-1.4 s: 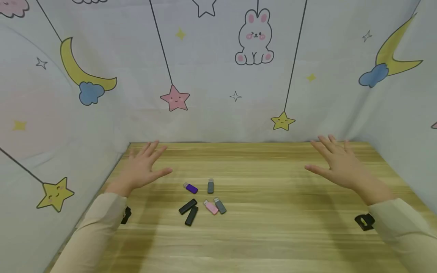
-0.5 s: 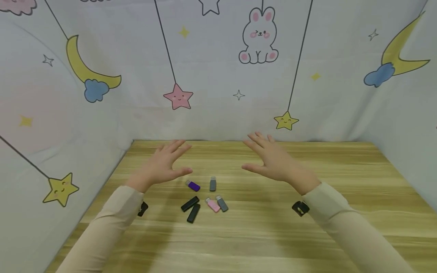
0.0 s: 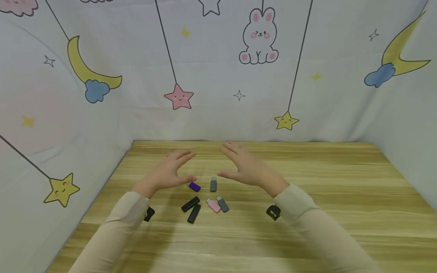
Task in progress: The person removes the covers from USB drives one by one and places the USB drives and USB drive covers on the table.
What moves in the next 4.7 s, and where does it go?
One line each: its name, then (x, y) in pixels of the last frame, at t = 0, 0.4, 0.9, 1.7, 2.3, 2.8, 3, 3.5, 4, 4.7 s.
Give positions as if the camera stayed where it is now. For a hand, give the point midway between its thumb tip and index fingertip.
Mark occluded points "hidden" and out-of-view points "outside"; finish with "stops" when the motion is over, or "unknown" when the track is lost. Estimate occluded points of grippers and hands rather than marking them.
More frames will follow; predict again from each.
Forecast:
purple USB drive: (195, 187) (195, 187) (195, 187) (195, 187) (194, 185) (193, 184) (193, 184) (193, 184) (197, 179) (218, 185)
clear USB drive cover: (188, 183) (188, 183) (188, 183) (188, 183) (188, 183) (188, 183) (188, 183) (188, 183) (190, 178) (210, 184)
left hand: (193, 165) (189, 171) (186, 176) (187, 179) (187, 180) (187, 183) (187, 183) (187, 184) (189, 178) (209, 185)
right hand: (216, 160) (202, 165) (192, 171) (189, 180) (188, 184) (188, 187) (188, 188) (189, 188) (190, 181) (209, 186)

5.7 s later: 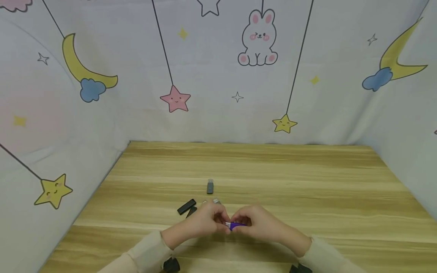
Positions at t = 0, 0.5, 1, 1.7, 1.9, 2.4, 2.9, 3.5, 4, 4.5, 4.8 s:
purple USB drive: (237, 225) (240, 234) (241, 233) (241, 234) (241, 234) (242, 235) (242, 232) (245, 223) (247, 199) (245, 176) (242, 165)
clear USB drive cover: (228, 224) (231, 233) (232, 232) (234, 233) (233, 234) (234, 234) (236, 231) (231, 223) (227, 203) (223, 182) (221, 169)
left hand: (226, 226) (229, 234) (232, 234) (233, 233) (232, 233) (233, 234) (234, 232) (229, 223) (225, 204) (221, 183) (219, 169)
right hand: (227, 226) (230, 235) (232, 233) (232, 233) (232, 233) (233, 233) (234, 231) (237, 220) (241, 197) (239, 176) (237, 165)

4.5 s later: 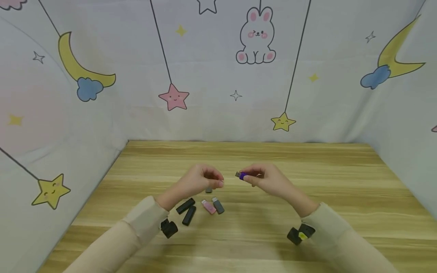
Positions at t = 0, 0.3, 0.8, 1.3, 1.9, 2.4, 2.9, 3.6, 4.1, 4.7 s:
purple USB drive: (244, 175) (241, 164) (236, 151) (231, 148) (230, 154) (230, 160) (230, 164) stops
clear USB drive cover: (222, 180) (220, 168) (217, 155) (220, 149) (221, 154) (221, 160) (221, 164) stops
left hand: (220, 182) (217, 168) (215, 155) (217, 148) (218, 154) (218, 159) (219, 164) stops
right hand: (238, 175) (235, 164) (231, 150) (226, 146) (224, 151) (225, 157) (225, 162) stops

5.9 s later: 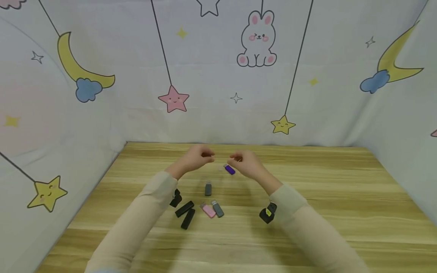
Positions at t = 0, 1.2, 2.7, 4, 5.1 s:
gray USB drive: (218, 210) (218, 210) (218, 206) (228, 203) (238, 215)
clear USB drive cover: (214, 202) (214, 202) (216, 201) (221, 200) (231, 215)
left hand: (212, 157) (213, 192) (213, 203) (219, 202) (230, 217)
right hand: (225, 159) (216, 193) (214, 211) (222, 204) (230, 214)

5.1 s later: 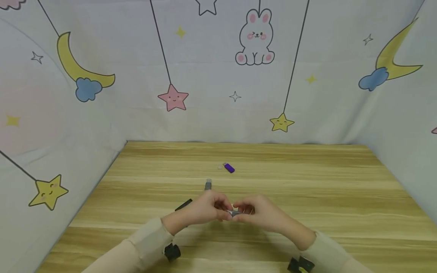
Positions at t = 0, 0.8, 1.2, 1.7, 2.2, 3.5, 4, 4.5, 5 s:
gray USB drive: (237, 213) (241, 217) (241, 217) (242, 217) (242, 218) (245, 212) (251, 197) (259, 177) (260, 162)
clear USB drive cover: (230, 212) (233, 216) (233, 216) (235, 217) (235, 217) (238, 212) (235, 198) (238, 180) (241, 162)
left hand: (228, 215) (233, 218) (233, 219) (234, 219) (234, 219) (234, 212) (234, 199) (235, 181) (238, 162)
right hand: (229, 212) (231, 217) (232, 218) (232, 218) (233, 218) (237, 212) (244, 198) (253, 178) (254, 162)

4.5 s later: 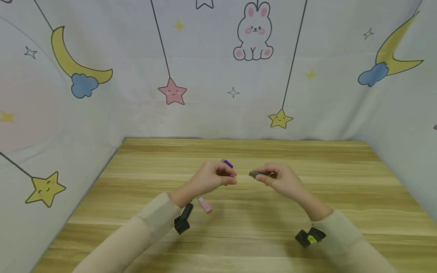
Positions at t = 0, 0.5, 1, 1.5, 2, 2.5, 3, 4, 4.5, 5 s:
gray USB drive: (257, 174) (258, 159) (258, 146) (258, 141) (256, 148) (255, 154) (255, 159) (253, 161) stops
clear USB drive cover: (236, 177) (239, 159) (243, 147) (244, 144) (244, 148) (246, 154) (247, 158) stops
left hand: (233, 178) (236, 159) (240, 147) (241, 145) (240, 147) (243, 155) stops
right hand: (250, 175) (252, 159) (253, 146) (253, 141) (251, 146) (250, 153) (250, 158) stops

